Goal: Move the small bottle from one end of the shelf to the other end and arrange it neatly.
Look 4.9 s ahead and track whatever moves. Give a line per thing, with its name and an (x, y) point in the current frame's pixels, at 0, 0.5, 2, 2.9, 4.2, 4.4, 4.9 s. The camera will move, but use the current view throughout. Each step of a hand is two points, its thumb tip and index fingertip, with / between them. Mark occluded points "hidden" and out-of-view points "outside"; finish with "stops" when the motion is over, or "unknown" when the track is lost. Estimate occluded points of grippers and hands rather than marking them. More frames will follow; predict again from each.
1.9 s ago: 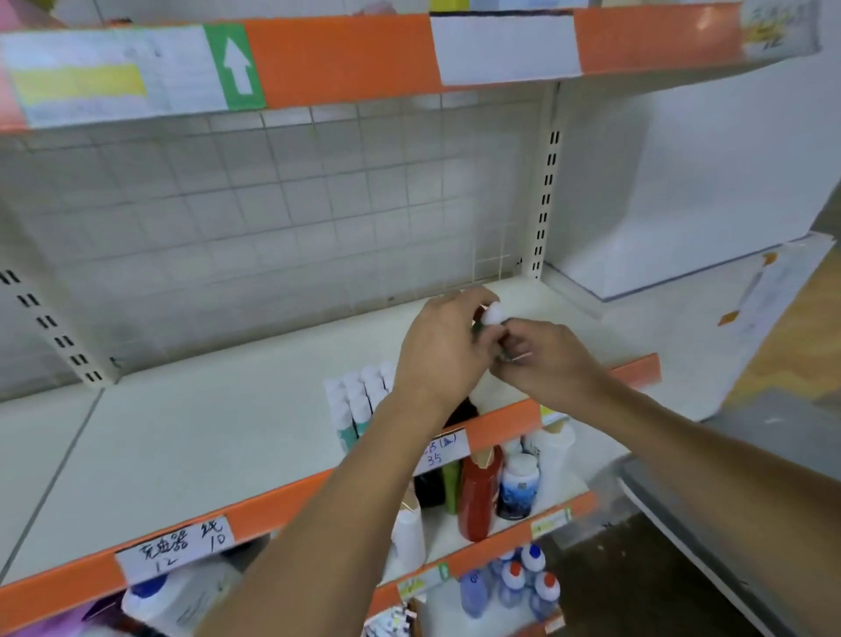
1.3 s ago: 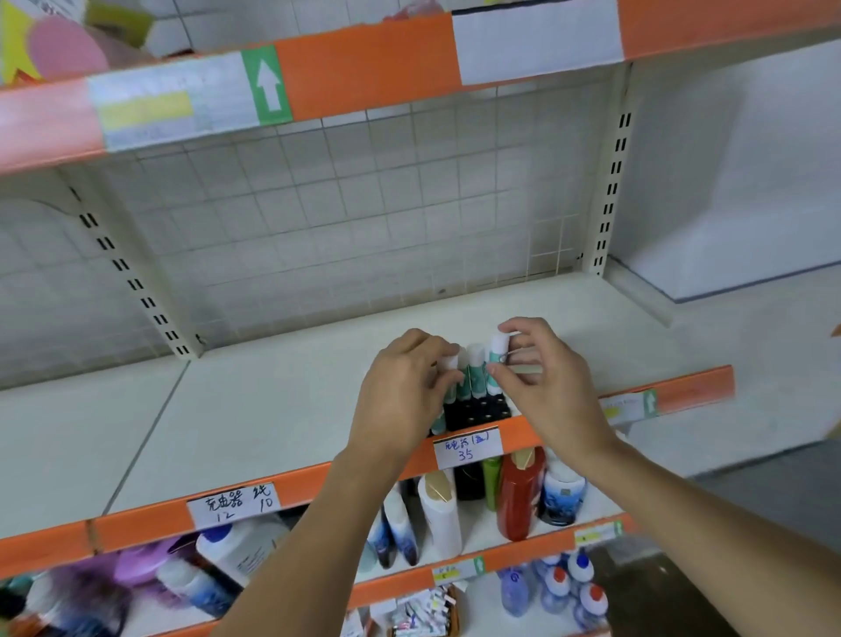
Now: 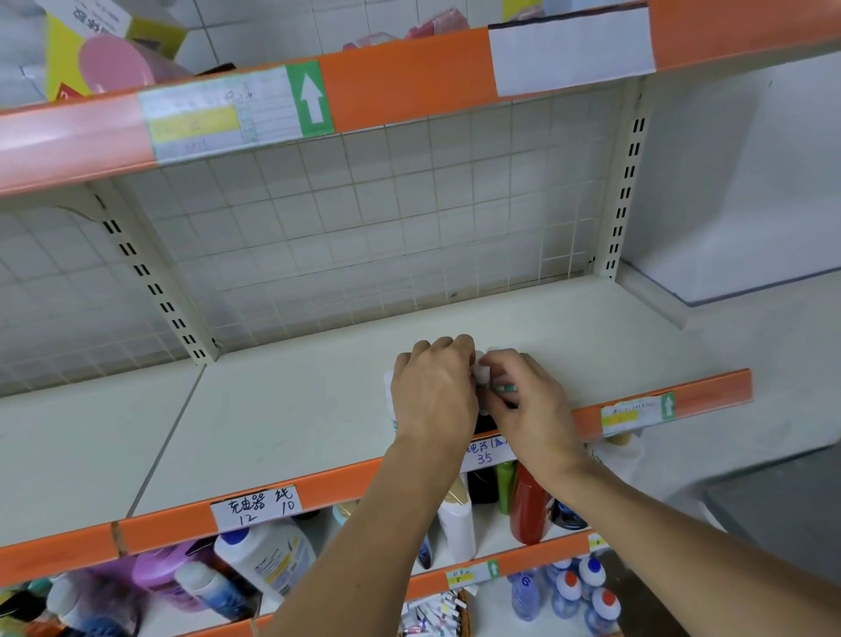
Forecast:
left hand: (457, 370)/(466, 359) (457, 379)/(468, 366) (84, 600)/(21, 626) outside outside outside outside
right hand: (484, 393)/(478, 368) (480, 393)/(478, 376) outside/(143, 541) outside outside outside outside

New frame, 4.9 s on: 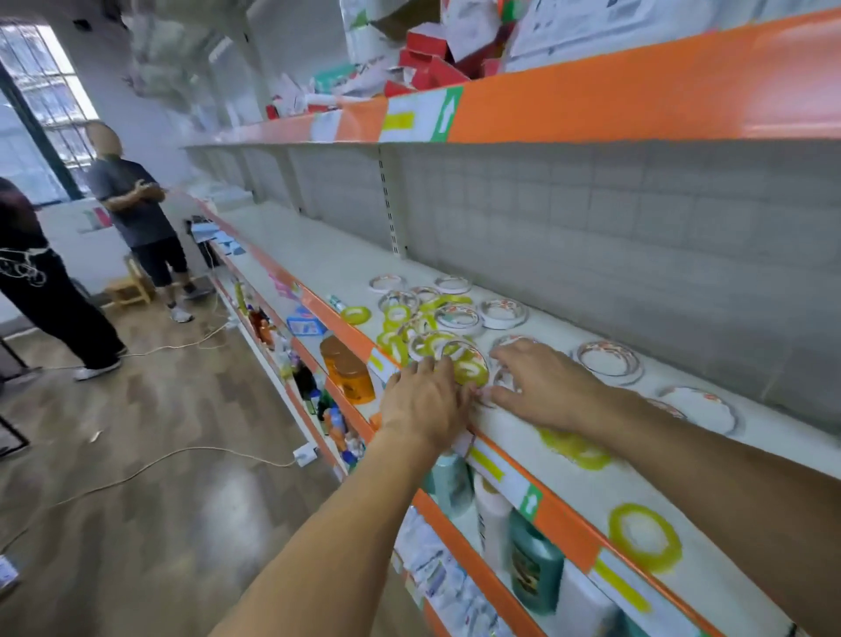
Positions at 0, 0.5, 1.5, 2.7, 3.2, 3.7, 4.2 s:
small teal tube with white cap: hidden hidden (354, 286) (383, 284) (406, 271) (443, 279) (459, 312)
small teal tube with white cap: hidden hidden (380, 288) (412, 262) (435, 280) (459, 308) (481, 335)
left hand: (472, 381)/(446, 361) (407, 315)/(391, 316) (355, 290)/(357, 300) (382, 288)/(386, 278) (411, 285)/(414, 277) (444, 287)/(446, 274) (460, 315)/(467, 300)
right hand: (480, 390)/(491, 361) (435, 321)/(443, 302) (369, 288)/(386, 289) (406, 264)/(413, 253) (429, 284)/(444, 271) (460, 307)/(467, 301) (483, 333)/(497, 325)

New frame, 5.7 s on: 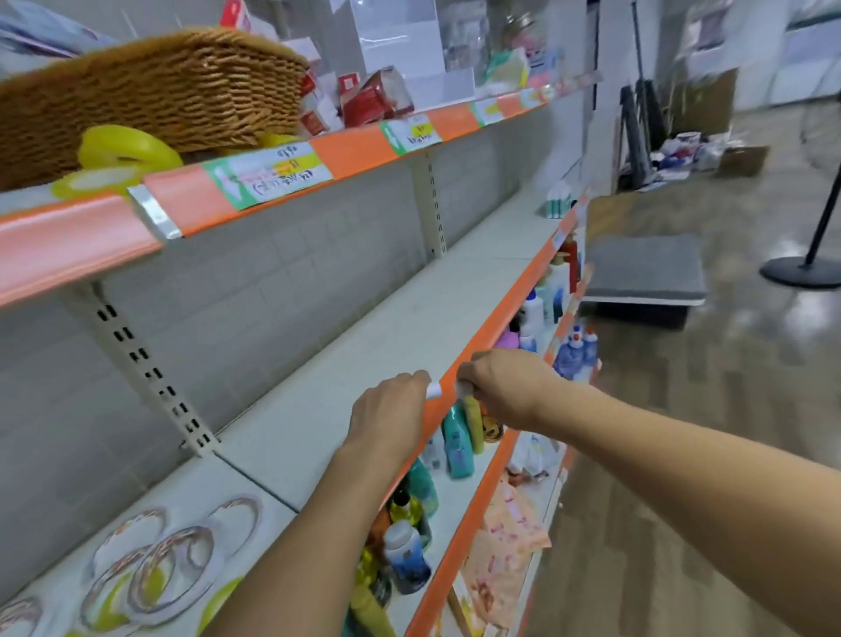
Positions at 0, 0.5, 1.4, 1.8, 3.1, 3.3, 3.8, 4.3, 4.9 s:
small teal tube with white cap: (432, 390) (536, 299) (627, 211) hidden (565, 159) (568, 155) (572, 170) (569, 180) hidden
small teal tube with white cap: (464, 389) (558, 306) (644, 209) (627, 197) (570, 173) (571, 175) (576, 178) (572, 184) (571, 188)
left hand: (415, 404)/(426, 394) (521, 308)/(529, 300) (613, 215)/(619, 211) (600, 196)/(605, 192) (569, 161)/(565, 153) (570, 157)/(566, 147) (574, 171)/(570, 165) (570, 183)/(569, 176) (569, 189)/(567, 183)
right hand: (479, 384)/(464, 381) (572, 307)/(562, 306) (654, 204)/(642, 205) (635, 193)/(626, 194) (569, 173)/(561, 165) (570, 175)/(562, 168) (575, 181)/(573, 173) (571, 185)/(569, 179) (571, 190)/(566, 182)

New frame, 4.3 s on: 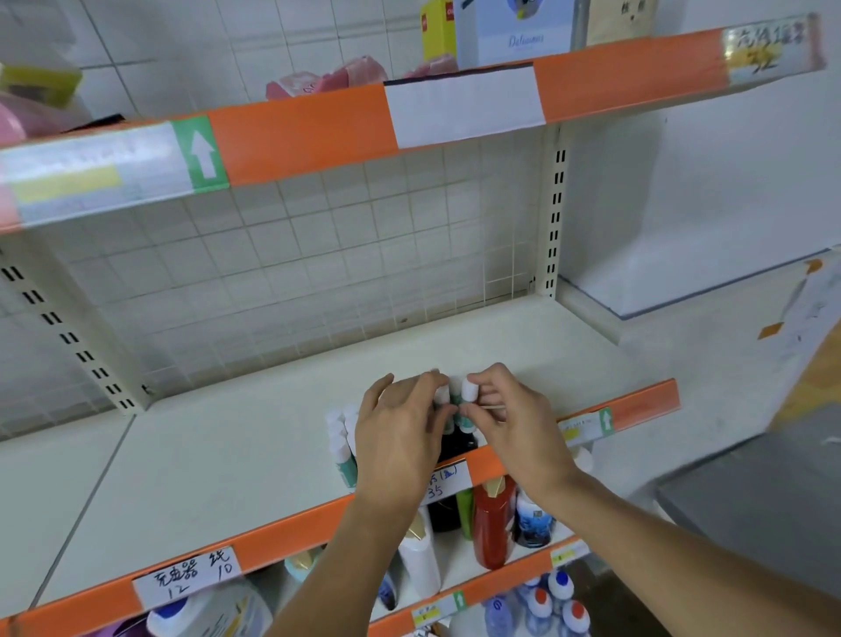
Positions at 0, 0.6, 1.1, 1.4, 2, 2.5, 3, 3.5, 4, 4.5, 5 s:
left hand: (444, 405)/(442, 388) (440, 417)/(448, 397) (439, 422)/(448, 401) (433, 428)/(429, 401) (310, 444)/(266, 445) (66, 552)/(17, 554) outside outside outside outside outside
right hand: (464, 406)/(471, 387) (461, 417)/(456, 389) (472, 417)/(456, 393) (473, 413)/(456, 384) (333, 462)/(361, 421) (95, 581)/(134, 510) outside outside outside outside outside

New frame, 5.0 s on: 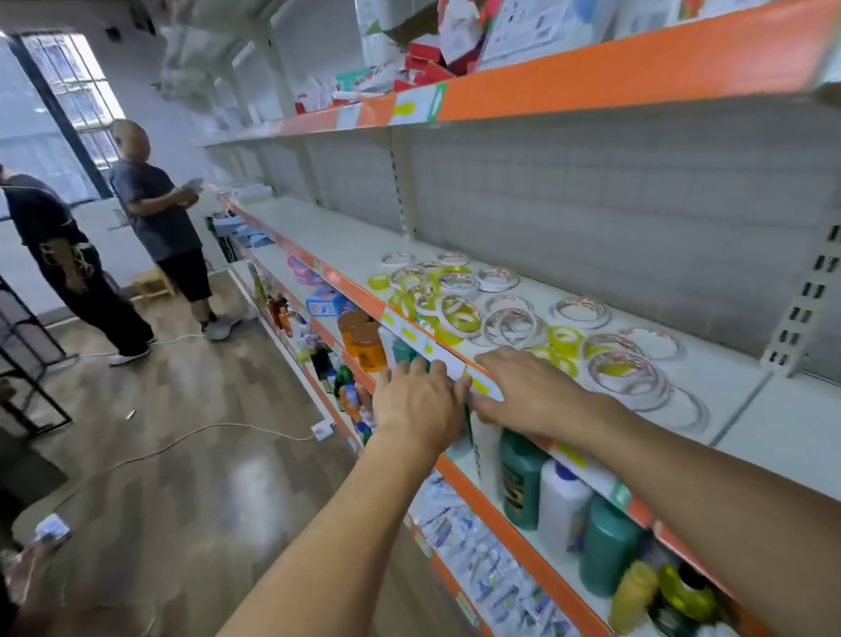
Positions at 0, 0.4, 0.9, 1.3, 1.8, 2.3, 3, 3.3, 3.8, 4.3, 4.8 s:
small teal tube with white cap: hidden hidden hidden hidden (422, 289) (426, 264) (458, 259) (475, 280) (543, 305) (628, 364) (833, 503)
small teal tube with white cap: hidden hidden hidden hidden hidden (455, 270) (485, 286) (499, 294) (562, 332) (659, 397) outside
left hand: (466, 375)/(437, 373) (420, 311)/(408, 310) (411, 279)/(411, 285) (419, 290)/(431, 288) (421, 293)/(428, 288) (436, 254)/(435, 245) (460, 260)/(461, 262) (474, 287)/(478, 275) (539, 303)/(548, 294) (619, 358)/(630, 352) (827, 492)/(839, 486)
right hand: (467, 394)/(477, 362) (440, 309)/(452, 299) (453, 272)/(447, 272) (453, 285)/(450, 285) (458, 285)/(466, 283) (459, 255)/(460, 255) (483, 275)/(494, 293) (496, 298)/(503, 294) (565, 334)/(563, 320) (668, 407)/(664, 383) outside

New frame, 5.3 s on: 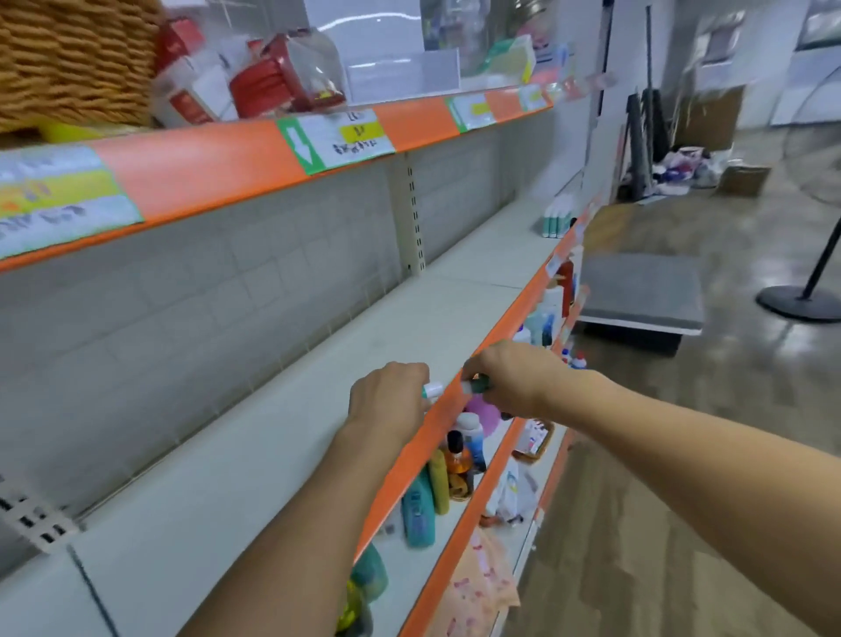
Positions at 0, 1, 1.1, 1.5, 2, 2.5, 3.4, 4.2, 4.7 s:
small teal tube with white cap: (431, 391) (598, 264) (604, 255) (621, 227) (610, 204) (599, 201) (581, 195) (578, 208) (580, 206)
small teal tube with white cap: (476, 385) (616, 269) (621, 263) (633, 230) (619, 207) (592, 200) (581, 204) stops
left hand: (425, 391)/(419, 384) (594, 262)/(593, 257) (597, 252)/(596, 250) (615, 224)/(613, 221) (607, 206)/(606, 203) (594, 196)/(595, 182) (581, 198)/(580, 190) (574, 203)/(570, 201) (579, 203)/(569, 199)
right hand: (486, 382)/(462, 377) (626, 270)/(609, 268) (631, 264)/(611, 260) (641, 229)/(623, 226) (624, 210)/(611, 209) (591, 203)/(585, 204) (581, 204)/(574, 201) stops

